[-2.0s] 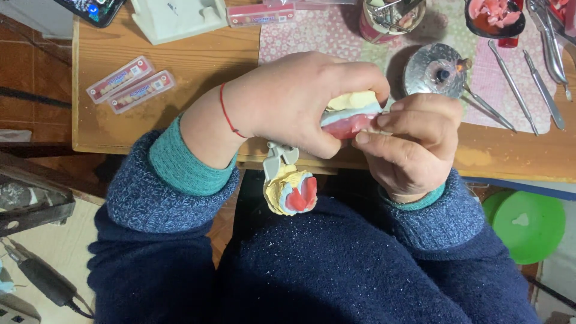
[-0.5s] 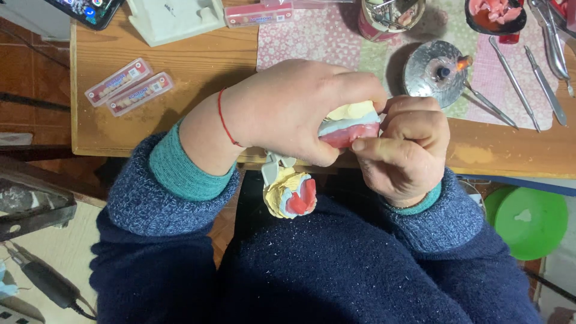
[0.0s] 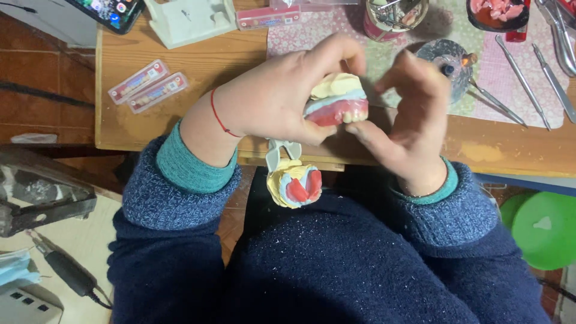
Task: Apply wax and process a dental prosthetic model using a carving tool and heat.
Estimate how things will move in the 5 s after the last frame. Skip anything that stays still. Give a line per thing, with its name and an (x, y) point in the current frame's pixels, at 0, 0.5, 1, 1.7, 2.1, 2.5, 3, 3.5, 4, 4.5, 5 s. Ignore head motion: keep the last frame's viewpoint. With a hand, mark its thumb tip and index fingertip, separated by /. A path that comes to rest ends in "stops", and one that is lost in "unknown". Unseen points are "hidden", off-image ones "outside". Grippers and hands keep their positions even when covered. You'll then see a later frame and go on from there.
hinged dental cast model with wax dentures: (337, 104) (308, 95) (335, 117) (355, 122) stops
left hand: (330, 132)/(357, 69) (312, 121)/(317, 59) (344, 126)/(341, 83) (342, 139)/(333, 133) (339, 134)/(338, 124) (342, 134)/(337, 125) (336, 134)/(336, 125) stops
right hand: (349, 125)/(407, 61) (328, 104)/(338, 69) (353, 120)/(356, 76) (363, 120)/(378, 86) (362, 118)/(377, 87) (359, 120)/(375, 82) (358, 121)/(374, 83) (363, 121)/(377, 83) (359, 120)/(373, 85) stops

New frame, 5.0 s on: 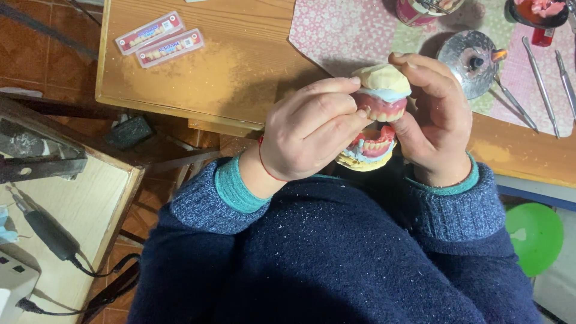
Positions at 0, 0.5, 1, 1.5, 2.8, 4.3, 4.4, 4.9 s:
hinged dental cast model with wax dentures: (382, 110) (374, 113) (371, 109) (368, 109) (373, 108) (409, 110) (412, 106) (409, 76)
left hand: (364, 120)/(366, 114) (353, 169)/(361, 78) (359, 153)/(361, 65) (363, 146)/(368, 72) (351, 102)/(369, 61) (376, 107)/(435, 60) (388, 110)/(445, 53) (390, 90)/(440, 34)
right hand: (386, 108)/(406, 69) (384, 112)/(405, 75) (374, 174)/(405, 59) (368, 147)/(406, 64) (368, 145)/(401, 65) (428, 153)/(430, 46) (422, 153)/(437, 49) (409, 176)/(476, 82)

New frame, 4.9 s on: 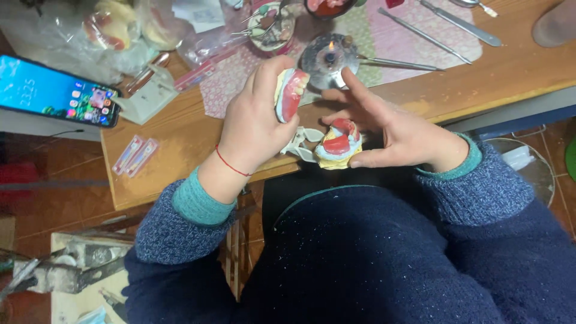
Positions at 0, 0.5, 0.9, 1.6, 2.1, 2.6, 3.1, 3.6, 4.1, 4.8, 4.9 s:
hinged dental cast model with wax dentures: (292, 97) (298, 97) (310, 103) (315, 110) (313, 113) (309, 111) (308, 115) stops
metal wax carving tool: (399, 63) (417, 73) (424, 71) (419, 59) (432, 22) (395, 66) (385, 99) (439, 19) (431, 37) (388, 100) (384, 102)
left hand: (293, 111)/(286, 61) (303, 108)/(298, 63) (311, 120)/(310, 68) (316, 118)/(314, 73) (316, 117)/(313, 76) (314, 113)/(308, 77) (317, 117)/(308, 81) stops
right hand: (353, 166)/(346, 69) (406, 84)/(413, 87) (412, 66)/(402, 64) (437, 54)/(409, 58) (440, 17)/(424, 30) (426, 48)/(402, 69) (396, 95)/(389, 99) (450, 19)/(426, 22) (448, 33)/(421, 46) (400, 95)/(390, 100) (396, 98)/(385, 101)

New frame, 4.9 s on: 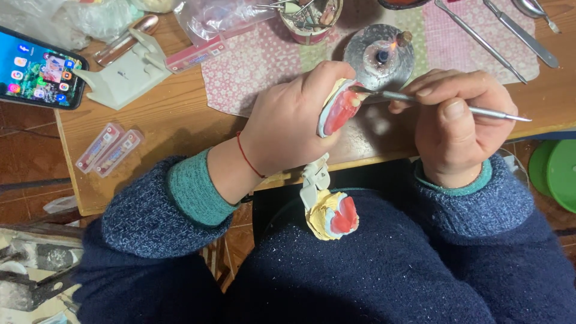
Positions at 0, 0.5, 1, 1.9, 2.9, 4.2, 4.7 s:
metal wax carving tool: (441, 104) (426, 121) (424, 124) (487, 96) (526, 49) (490, 74) (486, 76)
left hand: (347, 113)/(349, 72) (348, 110)/(350, 72) (345, 111)/(348, 73) (344, 116)/(350, 75) (343, 120)/(354, 76) (344, 129)/(354, 82) (344, 128)/(357, 83)
right hand: (453, 101)/(433, 102) (435, 124)/(415, 115) (426, 129)/(409, 117) (499, 87)/(472, 83) (541, 48)/(520, 42) (521, 61)/(480, 86) (501, 59)/(468, 85)

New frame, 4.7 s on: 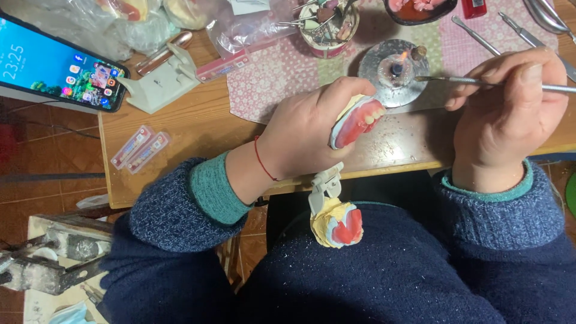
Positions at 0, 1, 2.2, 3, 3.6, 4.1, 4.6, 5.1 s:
metal wax carving tool: (500, 85) (519, 34) (459, 110) (441, 117) (462, 107) (472, 111) stops
right hand: (514, 68)/(481, 93) (545, 39)/(510, 46) (480, 108)/(454, 109) (456, 120)/(431, 111) (485, 102)/(454, 108) (497, 104)/(463, 112) (497, 105)/(462, 113) (491, 104)/(458, 112)

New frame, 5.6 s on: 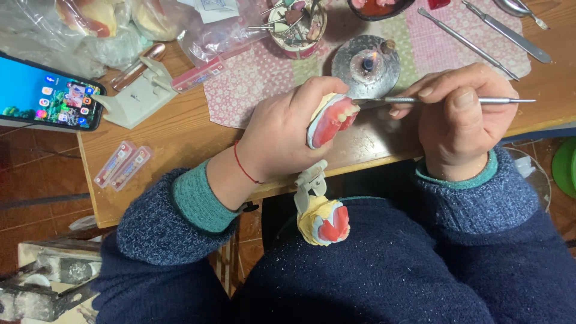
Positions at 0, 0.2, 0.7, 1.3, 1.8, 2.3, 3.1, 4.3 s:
metal wax carving tool: (441, 100) (436, 99) (479, 47) (448, 57) (444, 63) (405, 100) (408, 100) (417, 100)
left hand: (334, 130)/(340, 86) (334, 128)/(342, 85) (335, 131)/(344, 87) (338, 135)/(349, 89) (338, 138)/(351, 89) stops
right hand: (465, 92)/(435, 102) (460, 92)/(429, 101) (500, 47)/(474, 52) (463, 51)/(441, 55) (463, 58)/(441, 65) (437, 85)/(408, 100) (445, 84)/(411, 99) (451, 86)/(420, 102)

